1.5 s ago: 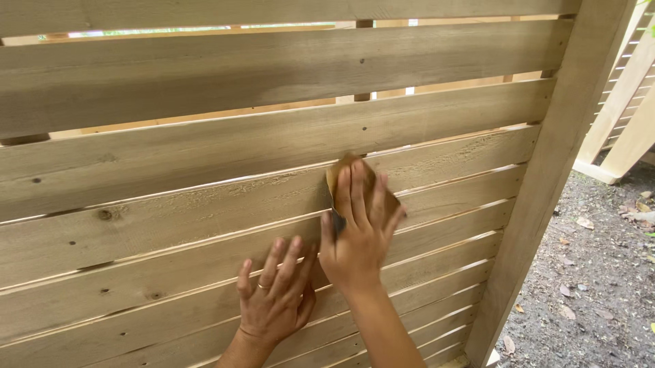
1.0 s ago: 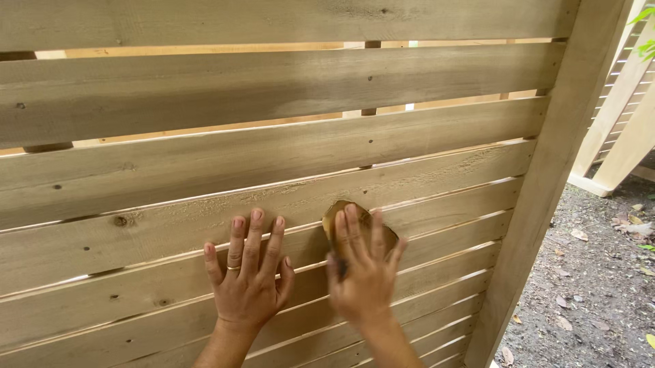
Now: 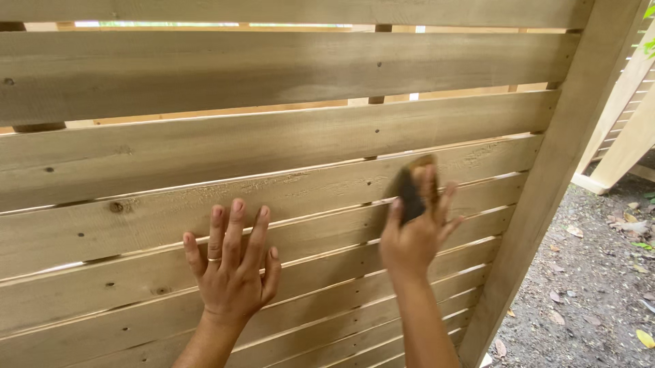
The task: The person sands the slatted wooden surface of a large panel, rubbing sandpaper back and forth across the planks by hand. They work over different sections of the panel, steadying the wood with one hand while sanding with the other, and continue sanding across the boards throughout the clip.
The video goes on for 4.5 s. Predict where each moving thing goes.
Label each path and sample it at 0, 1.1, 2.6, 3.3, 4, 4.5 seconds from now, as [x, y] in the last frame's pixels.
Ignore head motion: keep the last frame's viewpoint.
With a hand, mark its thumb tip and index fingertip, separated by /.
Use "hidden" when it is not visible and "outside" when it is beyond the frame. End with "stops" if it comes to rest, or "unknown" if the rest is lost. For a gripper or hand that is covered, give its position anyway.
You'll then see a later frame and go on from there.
folded brown and black sandpaper: [418, 190] [371, 218] [401, 195] [424, 189] stops
left hand: [269, 246]/[263, 209] [273, 248]/[269, 213] [314, 212]/[324, 180] [341, 196]/[357, 174] [351, 183]/[356, 178] [344, 193]/[341, 185]
right hand: [391, 202]/[414, 172] [350, 224]/[358, 189] [387, 207]/[379, 167] [393, 199]/[417, 173] stops

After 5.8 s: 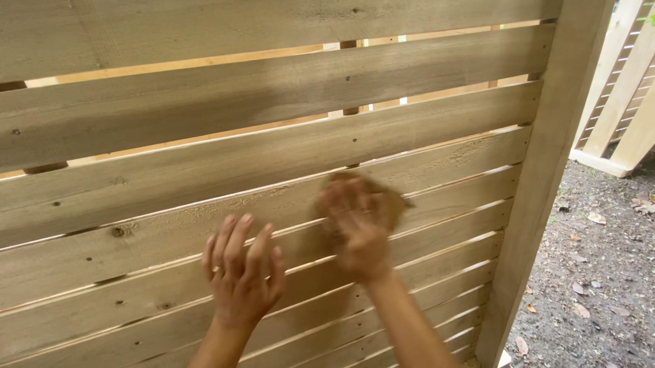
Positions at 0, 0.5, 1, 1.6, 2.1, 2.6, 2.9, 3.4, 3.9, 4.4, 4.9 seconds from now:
folded brown and black sandpaper: [366, 204] [382, 197] [215, 228] [272, 198] [184, 210] [398, 194] [288, 232] [498, 191] [459, 218] [442, 218] [462, 221]
left hand: [275, 246]/[265, 223] [238, 277]/[217, 262] [63, 253]/[12, 240] [114, 231]/[93, 213] [85, 263]/[76, 238] [200, 265]/[200, 254] [187, 271]/[183, 255] [313, 275]/[312, 241] [304, 286]/[296, 250] [311, 277]/[296, 241] [311, 278]/[293, 242]
right hand: [334, 213]/[324, 185] [354, 208]/[349, 180] [205, 257]/[169, 233] [255, 225]/[223, 203] [174, 243]/[142, 219] [354, 213]/[397, 180] [267, 262]/[257, 224] [470, 193]/[497, 181] [436, 227]/[468, 201] [425, 226]/[437, 201] [430, 233]/[441, 204]

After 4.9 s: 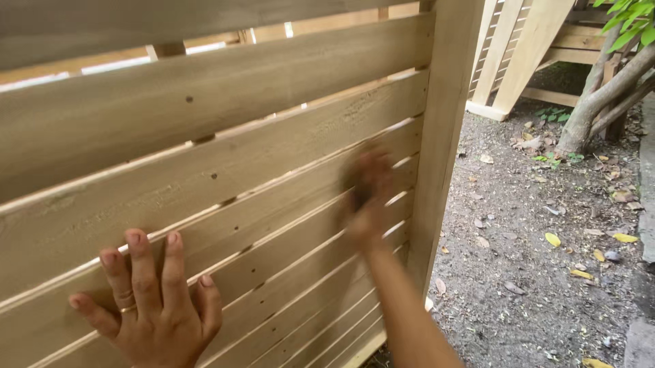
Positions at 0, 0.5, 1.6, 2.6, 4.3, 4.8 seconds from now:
folded brown and black sandpaper: [368, 180] [366, 201] [400, 240] outside outside [236, 315]
left hand: [203, 281]/[170, 241] [208, 283]/[181, 243] [229, 302]/[204, 254] outside/[21, 352] outside outside
right hand: [338, 199]/[346, 165] [339, 208]/[357, 187] [380, 241]/[364, 246] outside outside [215, 361]/[172, 367]

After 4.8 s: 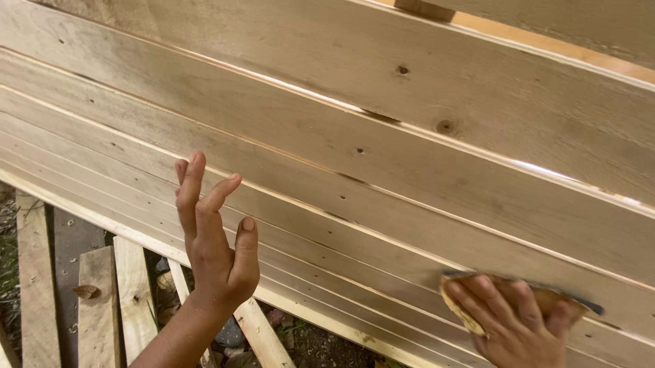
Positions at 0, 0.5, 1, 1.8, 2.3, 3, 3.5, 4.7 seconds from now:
folded brown and black sandpaper: [514, 304] [285, 209] [260, 175] [214, 154] [80, 92] [206, 157] [174, 169] [174, 160]
left hand: [243, 214]/[239, 179] [199, 203]/[179, 167] [187, 199]/[164, 163] [229, 167]/[194, 126] [115, 85]/[58, 54] [231, 152]/[182, 120] [183, 159]/[173, 152] [195, 154]/[163, 132]
right hand: [441, 304]/[425, 276] [295, 226]/[250, 204] [256, 197]/[216, 173] [322, 182]/[316, 151] [322, 187]/[315, 155] [325, 184]/[317, 153] [321, 183]/[312, 151] [321, 185]/[311, 152]

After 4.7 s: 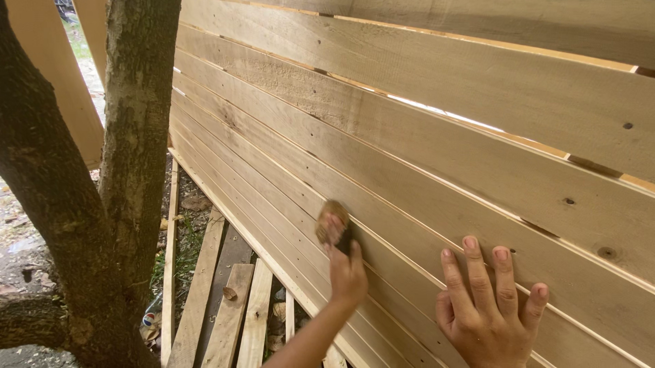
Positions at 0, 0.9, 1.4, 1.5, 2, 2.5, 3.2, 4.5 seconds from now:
folded brown and black sandpaper: [334, 227] [327, 228] [332, 228] [365, 254] [335, 235] [370, 233] [387, 240] [375, 234]
left hand: [351, 227]/[332, 204] [345, 231]/[339, 225] [352, 231]/[345, 217] [386, 260]/[367, 222] [345, 231]/[330, 221] [381, 240]/[364, 209] [409, 261]/[401, 222] [393, 244]/[384, 207]

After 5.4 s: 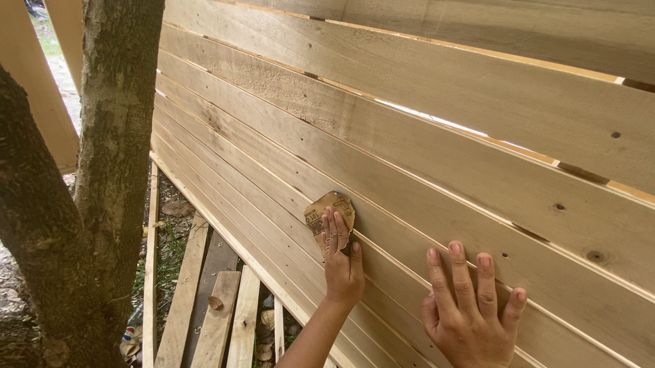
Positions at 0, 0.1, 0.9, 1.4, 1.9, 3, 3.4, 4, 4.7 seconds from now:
folded brown and black sandpaper: [331, 220] [330, 221] [365, 225] [365, 224] [405, 240] [304, 167] [395, 218] [409, 231] [318, 166]
left hand: [358, 231]/[337, 197] [358, 232]/[338, 198] [395, 243]/[378, 204] [396, 242]/[379, 203] [440, 266]/[430, 221] [325, 168]/[310, 140] [401, 217]/[402, 178] [420, 251]/[438, 214] [346, 183]/[336, 147]
right hand: [434, 292]/[434, 254] [433, 293]/[433, 253] [501, 293]/[526, 259] [501, 294]/[522, 259] [496, 292]/[516, 257] [492, 294]/[509, 258] [497, 294]/[510, 257] [491, 260]/[514, 219] [482, 280]/[496, 243]

